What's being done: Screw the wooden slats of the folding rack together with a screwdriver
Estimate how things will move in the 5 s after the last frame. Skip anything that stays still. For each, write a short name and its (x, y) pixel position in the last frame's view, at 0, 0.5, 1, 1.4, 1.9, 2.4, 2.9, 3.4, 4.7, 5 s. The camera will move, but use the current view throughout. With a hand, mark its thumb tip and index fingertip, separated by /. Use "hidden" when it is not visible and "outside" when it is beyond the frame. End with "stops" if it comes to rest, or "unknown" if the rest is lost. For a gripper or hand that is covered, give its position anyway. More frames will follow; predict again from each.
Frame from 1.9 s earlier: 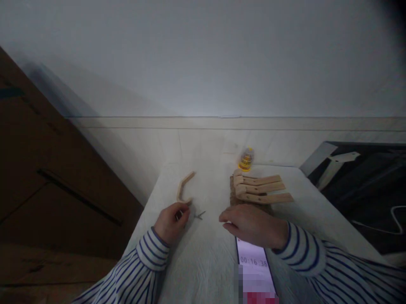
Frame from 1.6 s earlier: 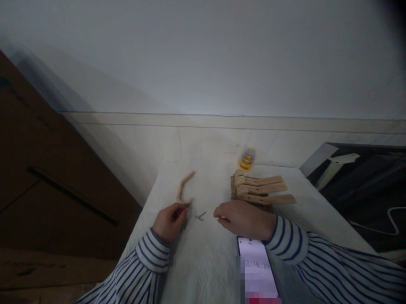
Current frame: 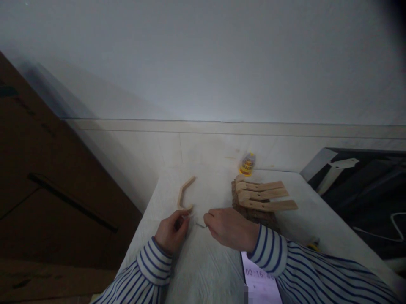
left hand: (188, 219)/(189, 216) (192, 221)/(192, 219) (226, 234)/(227, 231) (253, 226)/(253, 224) (261, 220)/(262, 211) (264, 217)/(262, 206) stops
right hand: (212, 225)/(209, 226) (255, 227)/(246, 226) (281, 223)/(271, 220) (296, 225)/(286, 223) (301, 218)/(293, 219) (292, 203)/(283, 204) (279, 197)/(275, 200) (272, 197)/(270, 199) (267, 197)/(267, 200) (267, 196)/(266, 201)

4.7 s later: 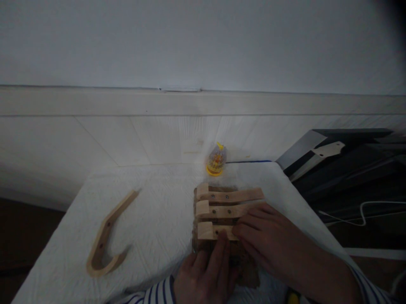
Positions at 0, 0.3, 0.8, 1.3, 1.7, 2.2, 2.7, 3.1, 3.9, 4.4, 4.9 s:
curved wooden hook slat: (230, 232) (230, 232) (230, 233) (230, 233) (230, 233) (230, 232) (228, 232) (238, 237) (241, 243) (238, 236) (238, 236)
left hand: (232, 267)/(229, 245) (232, 268)/(229, 246) (233, 267)/(229, 246) (233, 268)/(229, 246) (234, 268)/(229, 245) (234, 268)/(229, 245) (229, 268)/(231, 244) (230, 287)/(233, 254) outside/(231, 278) (224, 277)/(234, 254) (238, 296)/(234, 257)
right hand: (237, 235)/(238, 243) (237, 234)/(237, 244) (235, 236)/(236, 243) (239, 241)/(236, 242) (236, 239)/(236, 243) (237, 238)/(236, 240) (239, 240)/(235, 240) (287, 258)/(268, 241) outside outside outside/(296, 302)

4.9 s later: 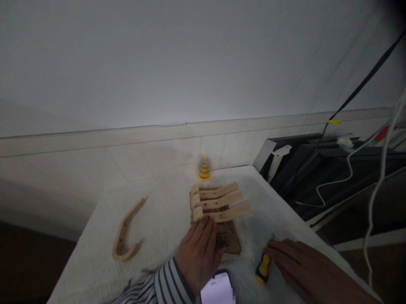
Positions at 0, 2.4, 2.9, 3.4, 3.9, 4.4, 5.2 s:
yellow and black screwdriver: (265, 264) (265, 264) (265, 264) (265, 264) (265, 264) (265, 261) (259, 209)

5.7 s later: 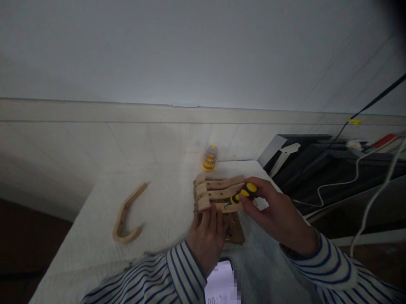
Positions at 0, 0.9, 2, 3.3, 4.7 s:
right hand: (243, 199)/(242, 182) (242, 199)/(238, 183) (235, 199)/(227, 186) (238, 203)/(231, 183) (237, 200)/(233, 183)

